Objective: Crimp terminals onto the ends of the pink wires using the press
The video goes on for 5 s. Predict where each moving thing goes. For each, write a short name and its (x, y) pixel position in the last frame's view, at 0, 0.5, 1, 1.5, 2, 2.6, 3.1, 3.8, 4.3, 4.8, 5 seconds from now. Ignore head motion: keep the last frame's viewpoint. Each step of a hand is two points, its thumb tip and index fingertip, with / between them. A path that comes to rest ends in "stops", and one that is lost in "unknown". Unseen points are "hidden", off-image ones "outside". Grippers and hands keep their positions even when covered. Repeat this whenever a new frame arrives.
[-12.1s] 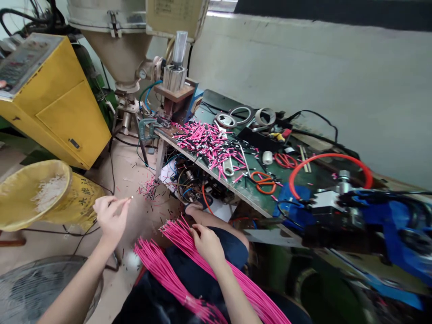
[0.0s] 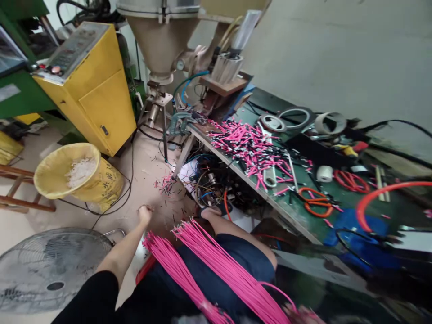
long bundle of pink wires: (219, 262) (219, 262) (215, 257) (201, 249) (216, 266) outside outside stops
tied bundle of pink wires: (186, 281) (186, 281) (192, 287) (178, 272) (187, 280) (181, 265) stops

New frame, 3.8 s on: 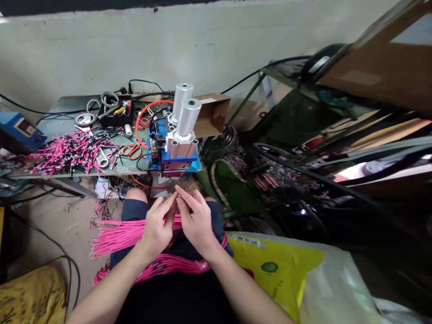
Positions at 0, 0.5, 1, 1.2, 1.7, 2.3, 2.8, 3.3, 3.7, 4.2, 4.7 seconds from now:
left hand: (172, 208)/(179, 192) (165, 207)/(173, 192) (165, 203)/(172, 195) (167, 202)/(174, 196) (174, 203)/(177, 197) (166, 201)/(173, 197) (173, 201)/(177, 195) (172, 199)/(175, 194) (172, 200)/(177, 195) (171, 204)/(176, 196) (175, 199)/(178, 193)
right hand: (180, 198)/(174, 185) (175, 195)/(177, 194) (178, 198)/(177, 201) (177, 198)/(177, 199) (176, 195)/(178, 195) (178, 199)/(179, 203) (176, 192)/(179, 193) (174, 191)/(177, 192) (176, 193)/(179, 194) (180, 194)/(180, 196) (177, 189)/(177, 190)

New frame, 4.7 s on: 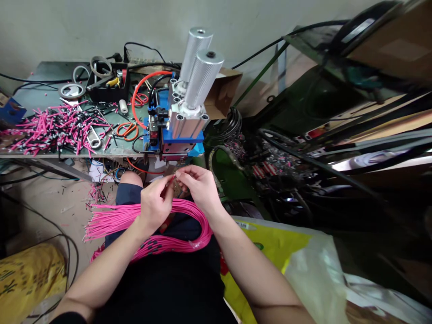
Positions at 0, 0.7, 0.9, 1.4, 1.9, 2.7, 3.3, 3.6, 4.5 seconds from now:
short pink wire piece: (174, 177) (178, 163) (178, 163) (178, 161) (179, 162) stops
left hand: (172, 184)/(176, 178) (177, 172)/(176, 170) (180, 170)/(180, 169) (183, 167)/(182, 165) (185, 166)/(183, 165) (188, 167)/(186, 166) (185, 169)/(185, 164) (186, 169)/(185, 163) (188, 168)/(187, 166)
right hand: (175, 173)/(176, 175) (176, 164)/(176, 165) (177, 160)/(177, 162) (180, 158)/(178, 161) (180, 157)/(180, 161) (180, 153)/(181, 161) (179, 157)/(181, 164) (179, 156)/(182, 164) (180, 153)/(181, 161)

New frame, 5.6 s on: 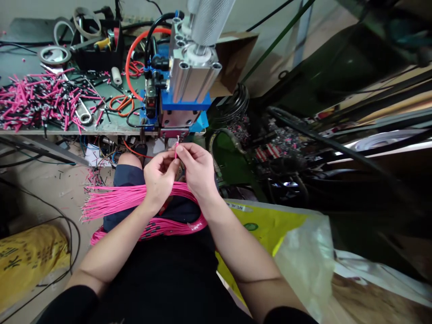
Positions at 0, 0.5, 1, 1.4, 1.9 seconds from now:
short pink wire piece: (176, 149) (177, 156) (175, 160) stops
left hand: (181, 159)/(179, 156) (180, 164)/(176, 166) (176, 168)/(173, 170) (173, 167)/(172, 168) (174, 165)/(172, 167)

